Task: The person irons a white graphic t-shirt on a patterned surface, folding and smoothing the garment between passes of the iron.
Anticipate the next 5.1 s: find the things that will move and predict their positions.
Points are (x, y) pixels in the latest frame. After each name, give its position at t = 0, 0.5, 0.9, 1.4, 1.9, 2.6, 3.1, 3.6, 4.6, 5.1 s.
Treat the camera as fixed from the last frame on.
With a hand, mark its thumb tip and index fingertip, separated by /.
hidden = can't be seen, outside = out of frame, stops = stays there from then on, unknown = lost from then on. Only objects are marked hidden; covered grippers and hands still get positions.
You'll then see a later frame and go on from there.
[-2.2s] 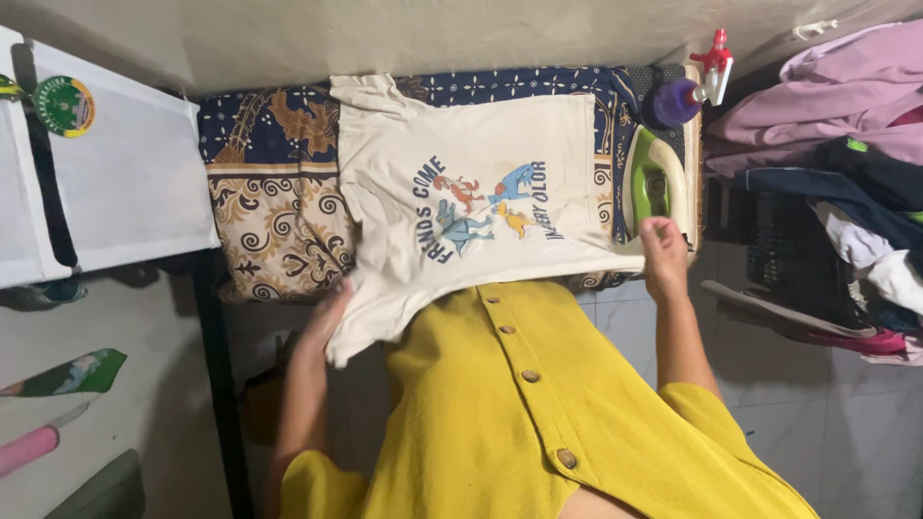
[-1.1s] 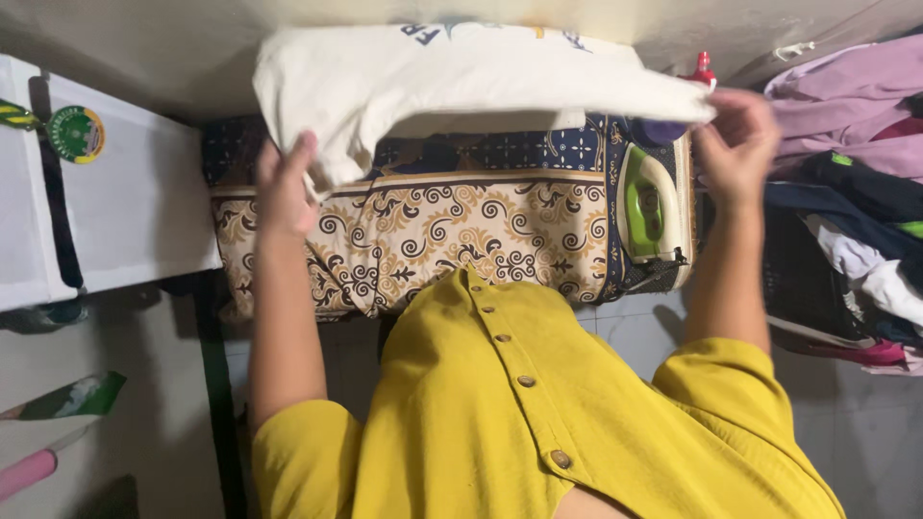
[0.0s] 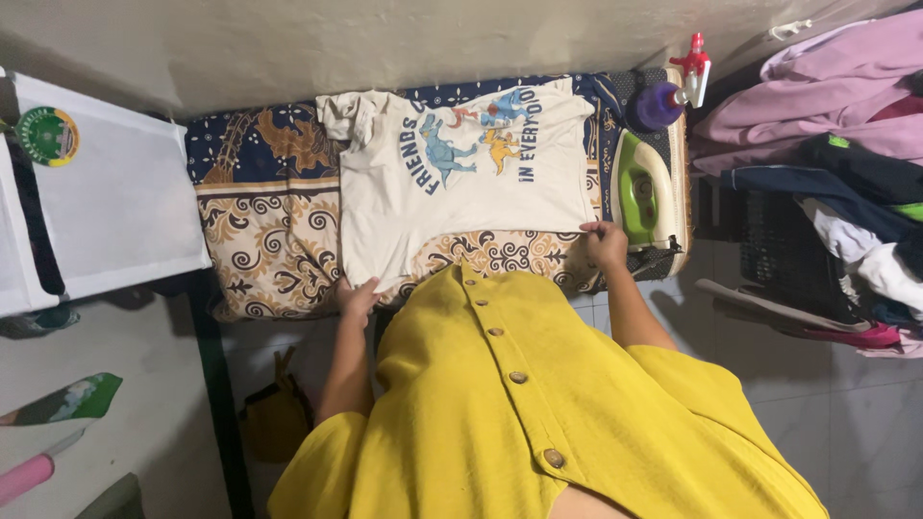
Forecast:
white dinosaur graphic t-shirt: (461, 167) (456, 169) (462, 162) (465, 81) (464, 166) (465, 184) (474, 176) (485, 172) (478, 136) (470, 147)
left hand: (378, 276)/(360, 267) (360, 245)/(353, 252) (341, 224)/(354, 228) (275, 90)/(309, 80) (351, 248)/(355, 251) (355, 275)/(345, 284) (375, 140)/(363, 157) (383, 109)/(374, 116) (336, 81)/(328, 76) (347, 106)/(310, 96)
right hand: (591, 232)/(583, 227) (573, 226)/(582, 233) (594, 188)/(582, 192) (665, 68)/(669, 56) (581, 212)/(593, 207) (580, 247)/(596, 238) (598, 105)/(598, 107) (571, 107)/(569, 102) (634, 19)/(626, 19) (618, 70)/(625, 55)

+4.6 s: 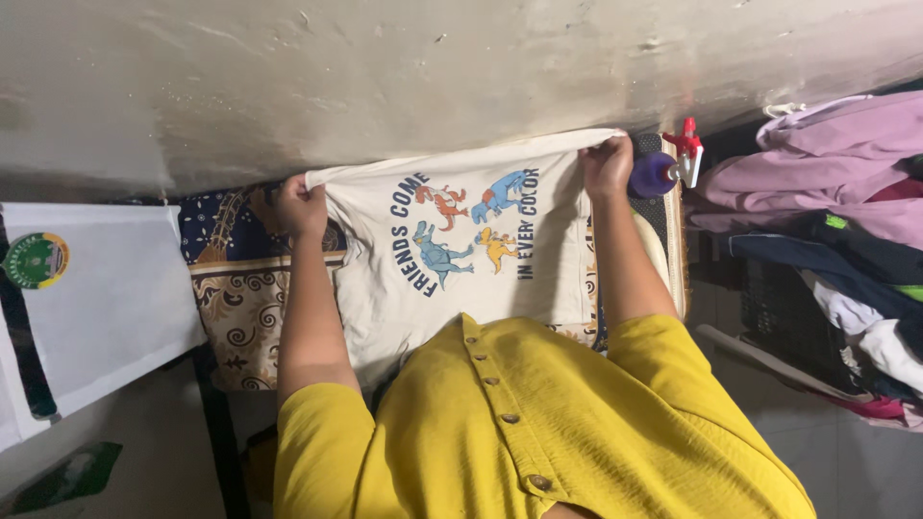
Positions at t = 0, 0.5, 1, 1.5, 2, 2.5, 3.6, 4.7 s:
white dinosaur graphic t-shirt: (464, 238) (456, 244) (447, 256) (439, 259) (449, 263) (455, 266) (441, 266) (436, 263)
green and white iron: (652, 248) (652, 248) (652, 248) (652, 248) (652, 248) (652, 248) (546, 286) (555, 261)
left hand: (319, 183)/(311, 178) (331, 206)/(293, 196) (363, 332)/(330, 323) (358, 367)/(346, 361) (346, 373)/(343, 375) (348, 384)/(339, 389) (389, 345)/(368, 329) (376, 328)/(368, 318)
right hand: (617, 129)/(609, 128) (603, 169)/(609, 153) (553, 253)/(572, 248) (549, 303)/(565, 301) (549, 330)/(570, 310) (573, 336)/(589, 313) (563, 313)/(579, 295) (564, 285)/(585, 269)

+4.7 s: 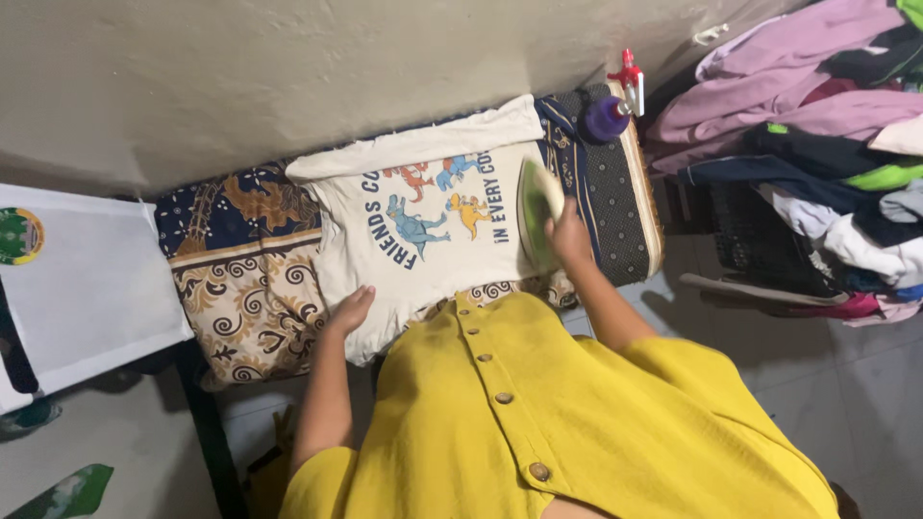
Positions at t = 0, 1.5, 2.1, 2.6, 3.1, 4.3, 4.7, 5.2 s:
green and white iron: (542, 212) (526, 189) (554, 193) (464, 218) (465, 240) (406, 230) (434, 271) (432, 278)
left hand: (375, 285)/(367, 282) (378, 290)/(363, 283) (375, 296)/(361, 284) (337, 303)/(317, 297) (342, 248)/(315, 250) (347, 302)/(339, 311) (338, 314)/(332, 318) (330, 316)/(327, 315)
right hand: (552, 221)/(569, 203) (535, 194)/(552, 180) (561, 199)/(581, 186) (475, 230)/(481, 210) (476, 250)/(482, 229) (424, 237)/(418, 212) (449, 269)/(439, 250) (447, 283)/(439, 264)

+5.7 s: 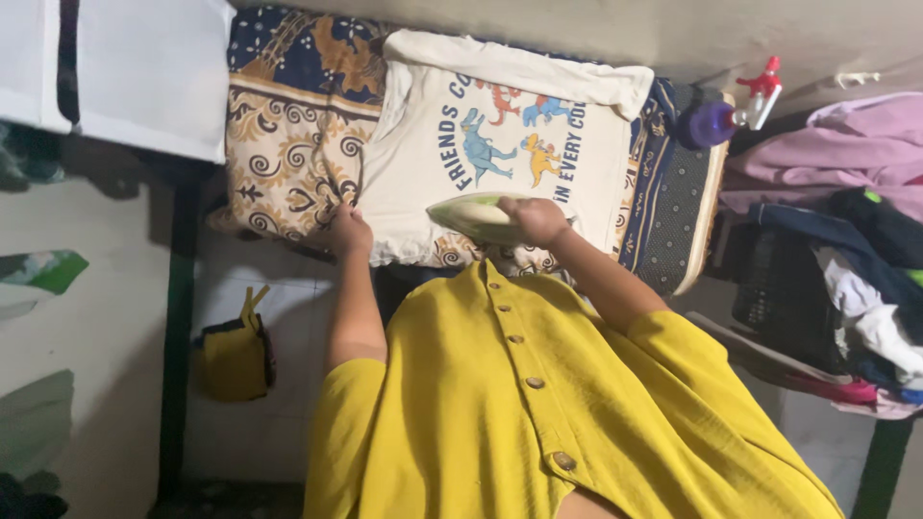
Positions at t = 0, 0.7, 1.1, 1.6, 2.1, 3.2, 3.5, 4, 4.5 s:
green and white iron: (482, 219) (523, 205) (617, 169) (626, 153) (619, 160) (619, 164) (616, 168) (624, 158) (673, 173)
left hand: (357, 209)/(354, 210) (463, 206)/(455, 175) (473, 218)/(464, 177) (475, 216)/(462, 180) (476, 218)/(462, 183) (468, 218)/(460, 179) (466, 218)/(461, 179) (464, 218)/(458, 181) (458, 217)/(450, 182)
right hand: (517, 224)/(512, 211) (552, 211)/(550, 203) (626, 184)/(648, 175) (633, 163)/(656, 155) (627, 161)/(647, 162) (629, 169)/(647, 170) (624, 172)/(644, 172) (631, 160)/(651, 162) (680, 172)/(703, 177)

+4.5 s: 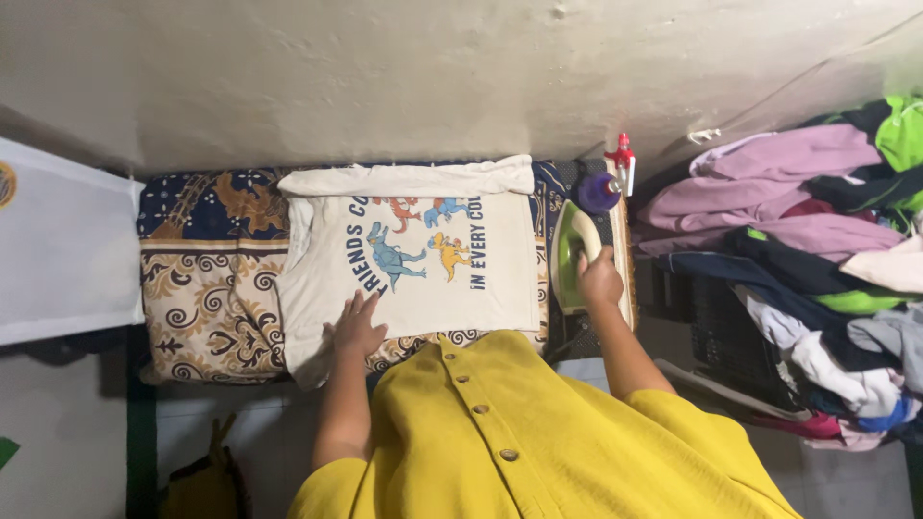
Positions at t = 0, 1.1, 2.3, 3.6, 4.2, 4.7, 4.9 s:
white dinosaur graphic t-shirt: (410, 255) (422, 249) (423, 214) (420, 214) (420, 205) stops
green and white iron: (577, 255) (583, 266) (583, 266) (583, 266) (531, 268) (455, 267) (458, 284)
left hand: (384, 327)/(373, 294) (330, 321)/(337, 327) (408, 302)/(404, 299) (415, 322)/(411, 317) (393, 314)/(383, 303) (348, 345)/(334, 308) (348, 346)/(335, 307)
right hand: (581, 255)/(603, 256) (511, 307)/(511, 312) (459, 282)/(461, 276) (481, 271)/(490, 255) (545, 283)/(562, 271) (467, 275)/(481, 271) (470, 290)/(489, 284)

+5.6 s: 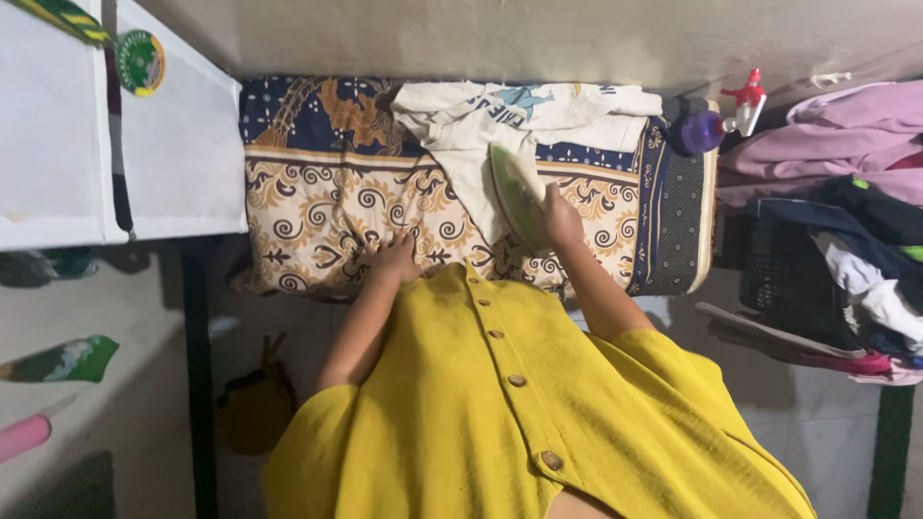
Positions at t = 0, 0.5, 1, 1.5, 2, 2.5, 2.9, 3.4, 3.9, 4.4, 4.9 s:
green and white iron: (519, 196) (505, 199) (489, 205) (482, 208) (489, 212) (501, 224) (493, 219) (491, 212) (495, 210) (499, 191) (519, 196)
left hand: (424, 267)/(409, 230) (427, 209)/(425, 209) (441, 171)/(435, 174) (433, 170)/(430, 171) (411, 248)/(388, 210) (408, 252)/(394, 212) (407, 248)/(395, 213) (407, 248)/(393, 212) (461, 232)/(463, 204) (459, 233)/(461, 196) (458, 234)/(461, 195)
right hand: (534, 206)/(550, 197) (521, 212)/(530, 199) (509, 225)/(518, 212) (502, 229)/(512, 215) (510, 229)/(518, 215) (520, 238)/(530, 224) (510, 230)/(519, 217) (511, 225)/(520, 216) (509, 221)/(522, 211) (513, 208)/(526, 198) (531, 212)/(544, 205)

